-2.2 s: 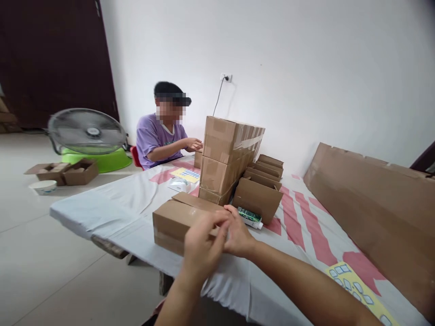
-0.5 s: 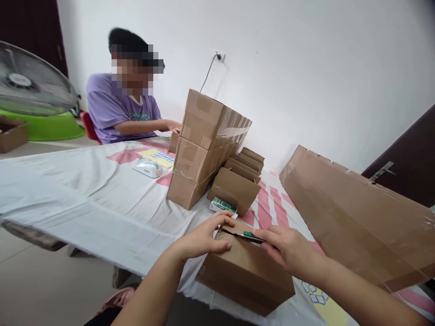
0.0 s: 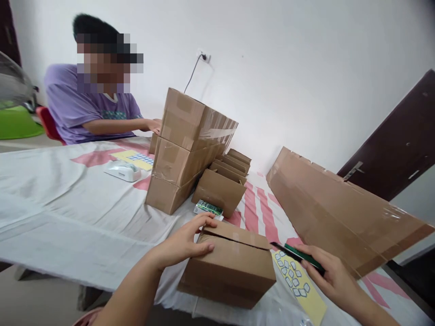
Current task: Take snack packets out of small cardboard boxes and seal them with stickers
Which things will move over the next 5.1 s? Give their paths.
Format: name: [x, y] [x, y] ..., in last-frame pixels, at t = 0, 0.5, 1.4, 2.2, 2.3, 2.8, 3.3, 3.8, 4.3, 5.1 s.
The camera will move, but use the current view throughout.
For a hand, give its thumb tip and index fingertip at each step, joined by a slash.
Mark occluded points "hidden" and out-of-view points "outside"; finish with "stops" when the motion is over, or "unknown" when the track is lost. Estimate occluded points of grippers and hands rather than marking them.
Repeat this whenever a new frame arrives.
small cardboard box: [228, 267] [230, 267] [226, 272] [224, 270] [224, 271] [222, 271] [223, 272] [223, 272] [231, 263] [220, 256]
green utility knife: [300, 256] [292, 274] [278, 302] stops
strip of clear tape: [235, 238] [235, 238] [238, 237] [241, 239] [239, 239] [235, 242] [237, 244] [237, 240] [266, 299] outside
left hand: [212, 246]/[217, 229] [213, 249]/[216, 232] [213, 251]/[216, 233] [213, 250]/[218, 232] [212, 249]/[218, 232] [212, 250]/[217, 234] [212, 250]/[217, 234] [213, 250]/[218, 233] [215, 235]/[218, 216] [202, 223]/[193, 220]
right hand: [303, 262]/[292, 248] [265, 284]/[263, 274] [241, 243]/[237, 233] [249, 235]/[247, 236] [246, 243]/[247, 237] [244, 244]/[243, 248] [243, 246]/[242, 250] [243, 240]/[240, 246] outside outside

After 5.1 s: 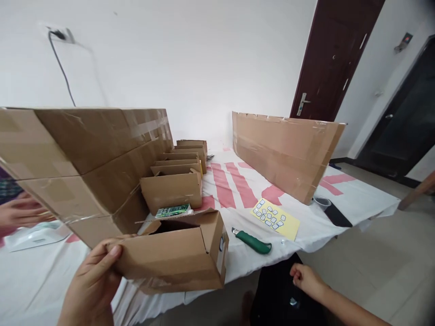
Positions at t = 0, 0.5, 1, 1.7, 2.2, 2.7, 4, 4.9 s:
small cardboard box: [175, 254] [183, 250] [185, 251] [186, 249] [186, 248] hidden [169, 231] [169, 231]
blue-edged white sticker: [222, 243] hidden hidden [235, 239] [246, 241] [245, 245] [231, 260] [228, 256]
left hand: [127, 243]/[124, 244] [148, 239]/[145, 238] [150, 243]/[147, 239] [153, 240]/[153, 237] [149, 238]/[149, 238] unknown
right hand: [298, 283]/[291, 279] [299, 269]/[296, 276] [247, 250]/[243, 259] [240, 240]/[235, 238] [250, 241]/[244, 245] [248, 247]/[245, 251] [239, 261]/[233, 260] [246, 262]/[246, 275]

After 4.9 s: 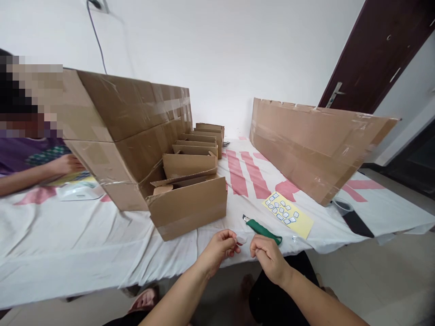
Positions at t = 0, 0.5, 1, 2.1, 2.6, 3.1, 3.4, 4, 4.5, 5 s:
blue-edged white sticker: [241, 240] [243, 241] [243, 244] [247, 239] [246, 236] [249, 241] stops
left hand: [240, 241]/[235, 240] [243, 242]/[238, 242] [245, 246]/[241, 247] [245, 241]/[241, 242] [246, 238]/[241, 240] [246, 245]/[250, 243] [246, 245]/[251, 244] [245, 246]/[251, 246] [244, 247]/[248, 249] [246, 248]/[246, 249]
right hand: [257, 249]/[256, 261] [251, 245]/[253, 248] [250, 245]/[249, 244] [301, 225]/[300, 223] [265, 241]/[262, 239] [250, 243]/[253, 238] [252, 243]/[256, 239] [252, 244]/[257, 239] stops

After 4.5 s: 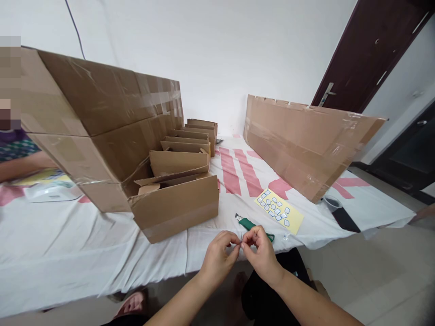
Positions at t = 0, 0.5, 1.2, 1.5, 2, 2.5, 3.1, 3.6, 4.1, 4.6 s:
blue-edged white sticker: [241, 242] [242, 244] [244, 246] [241, 241] [242, 238] [242, 241] [249, 244] [249, 248] [248, 250] [246, 251]
blue-edged white sticker: hidden hidden hidden [260, 237] [283, 235] [297, 222] stops
left hand: [236, 247]/[240, 249] [238, 248]/[238, 249] [242, 248]/[240, 249] [240, 243]/[236, 245] [243, 239]/[236, 242] [244, 241]/[237, 244] [241, 250]/[248, 251] [247, 247]/[241, 243] [248, 250]/[239, 245] [244, 251]/[240, 247]
right hand: [243, 244]/[248, 239] [246, 246]/[249, 241] [250, 248]/[254, 243] [265, 236]/[270, 232] [287, 234]/[287, 231] [299, 223]/[299, 218] [268, 235]/[270, 234] [250, 251]/[258, 242] [253, 251]/[256, 247] [248, 249]/[254, 245]

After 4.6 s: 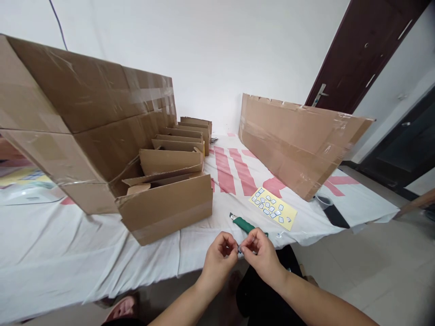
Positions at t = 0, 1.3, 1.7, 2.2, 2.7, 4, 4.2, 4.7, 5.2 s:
right hand: [242, 248]/[248, 243] [246, 244]/[250, 233] [241, 243]/[251, 235] [240, 242]/[249, 237] [240, 240]/[251, 239] [247, 251]/[244, 253] [248, 248]/[247, 249] [276, 211]/[281, 212] [284, 201]/[285, 201]

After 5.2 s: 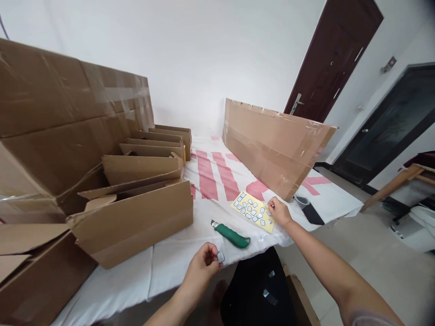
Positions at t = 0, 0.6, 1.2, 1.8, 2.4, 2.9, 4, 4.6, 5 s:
small cardboard box: [135, 222] [135, 222] [135, 222] [135, 222] [135, 222] [135, 222] [148, 190] [118, 193] [118, 193]
small cardboard box: [37, 272] [37, 272] [37, 272] [37, 272] [37, 272] [37, 272] [37, 272] [37, 272] outside
blue-edged white sticker: [220, 257] [224, 256] [250, 197] [250, 197] hidden hidden hidden hidden hidden
left hand: [223, 262]/[215, 257] [223, 260]/[221, 253] [220, 255]/[216, 250] [219, 251]/[214, 248] [219, 254]/[216, 251] [161, 234]/[161, 230] [150, 230]/[136, 209] [81, 251]/[84, 257] [97, 254]/[108, 256]
right hand: [266, 204]/[267, 204] [244, 223]/[248, 220] [245, 194]/[247, 194] [250, 193]/[252, 192] unknown

